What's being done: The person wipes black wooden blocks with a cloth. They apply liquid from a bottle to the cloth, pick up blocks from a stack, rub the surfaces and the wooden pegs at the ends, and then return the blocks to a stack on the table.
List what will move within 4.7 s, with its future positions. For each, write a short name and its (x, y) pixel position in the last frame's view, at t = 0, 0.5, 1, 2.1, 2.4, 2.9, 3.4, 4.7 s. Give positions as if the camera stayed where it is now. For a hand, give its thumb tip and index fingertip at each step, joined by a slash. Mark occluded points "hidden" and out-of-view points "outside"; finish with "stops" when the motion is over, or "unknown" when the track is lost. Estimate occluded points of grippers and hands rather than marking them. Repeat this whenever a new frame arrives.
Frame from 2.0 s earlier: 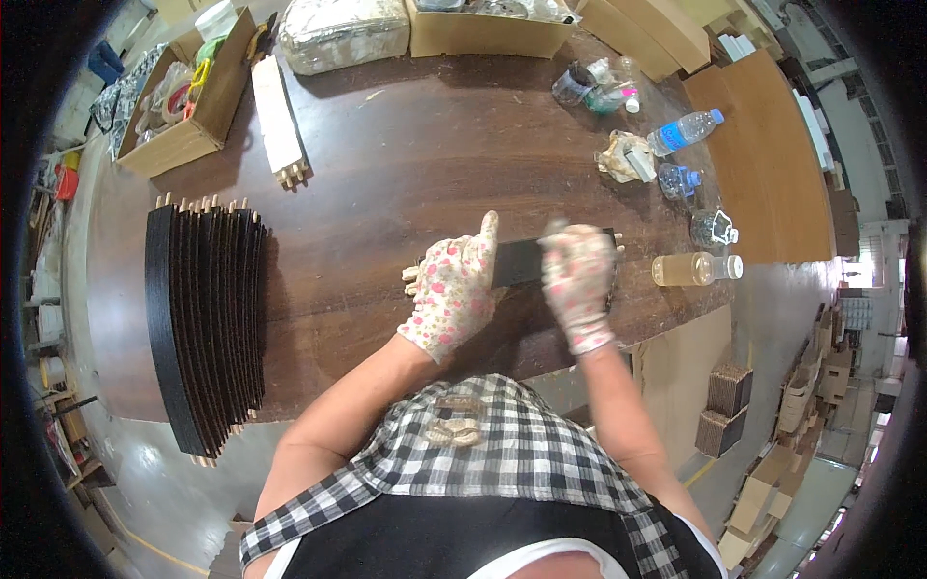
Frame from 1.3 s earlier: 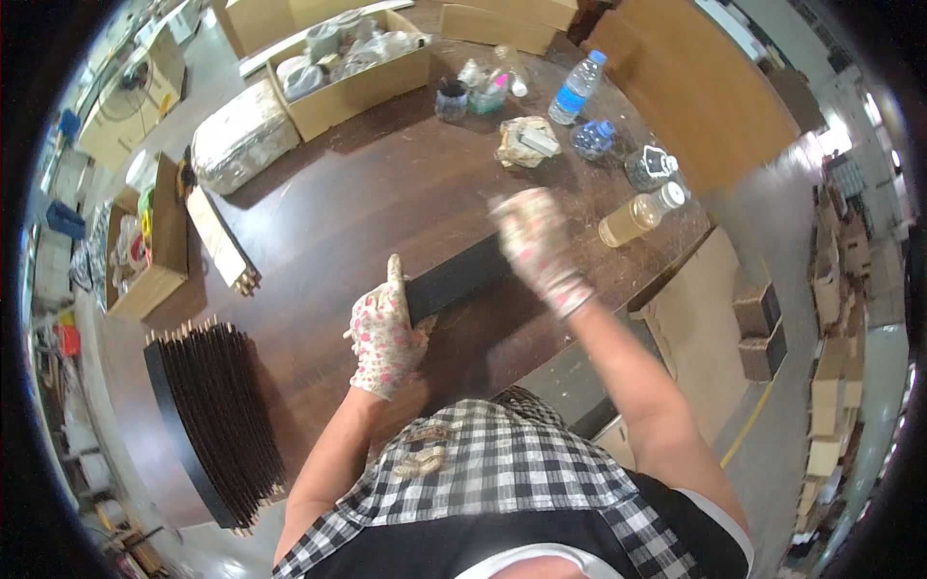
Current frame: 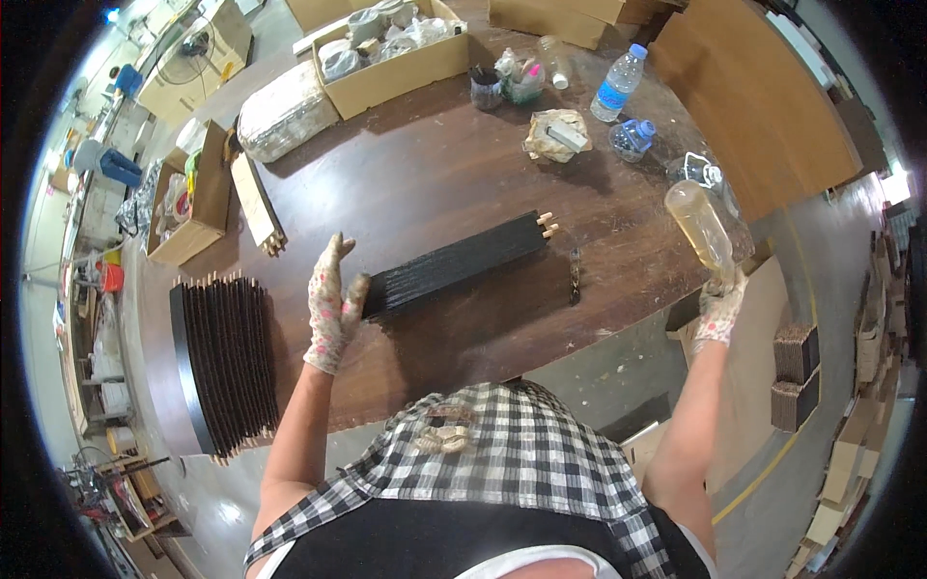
black wooden block with pegs: (456, 262) (448, 266) (452, 260) (437, 275) (463, 266) (455, 256) (425, 257) (427, 242)
plastic bottle of amber liquid: (701, 229) (676, 225) stops
small grey wiping cloth: hidden hidden (402, 274) (465, 229) hidden hidden hidden (559, 228)
left hand: (365, 276)/(338, 235) (393, 316)/(359, 266) (404, 314)/(360, 257) (402, 320)/(347, 265) (394, 314)/(354, 266) (384, 308)/(362, 277) (387, 310)/(380, 292) (356, 284)/(352, 267)
right hand: (736, 264)/(730, 262) (709, 196)/(718, 180) (420, 278)/(421, 273) (467, 251)/(458, 233) (586, 200)/(584, 194) (576, 202)/(572, 190) (356, 320)/(348, 298) (565, 188)/(560, 176)

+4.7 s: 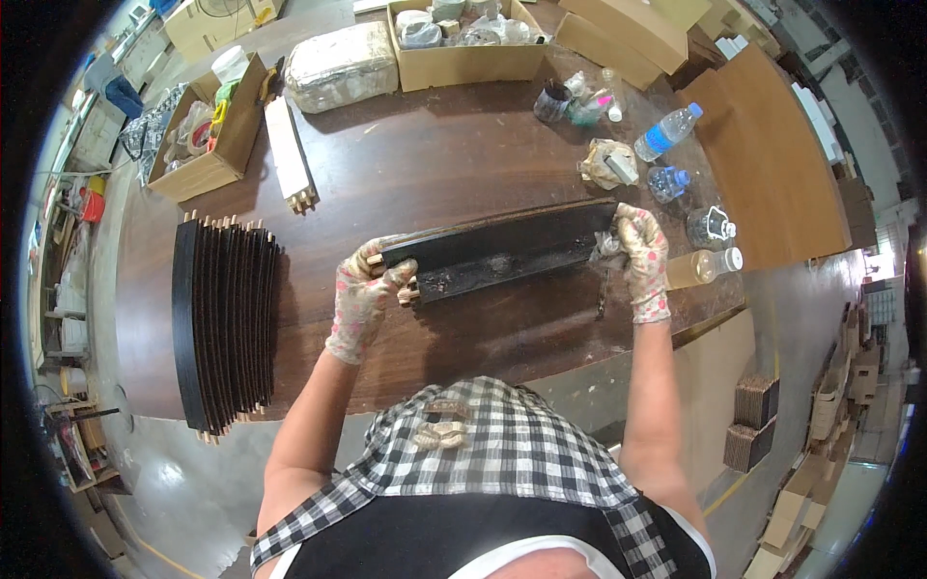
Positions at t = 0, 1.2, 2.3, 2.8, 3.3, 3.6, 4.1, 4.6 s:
black wooden block with pegs: (501, 236) (489, 276) (509, 265) (313, 259) (173, 325) stops
small grey wiping cloth: (608, 250) (503, 241) (615, 250) (497, 246) (558, 252) (463, 250) hidden hidden
small metal scraper knife: (601, 297) (601, 297) (601, 297) (601, 297) (601, 297) (601, 297) (601, 297) (621, 288)
left hand: (416, 261)/(411, 242) (457, 300)/(448, 280) (437, 326)/(430, 276) (339, 329)/(280, 268) (211, 326)/(158, 296) (454, 326)/(441, 266) (442, 315)/(424, 265) (445, 306)/(424, 256)
right hand: (622, 216)/(619, 204) (499, 261)/(501, 243) (590, 249)/(600, 234) (461, 245)/(458, 201) (558, 231)/(559, 206) (463, 270)/(459, 247) (620, 286)/(633, 289) (619, 279)/(620, 278)

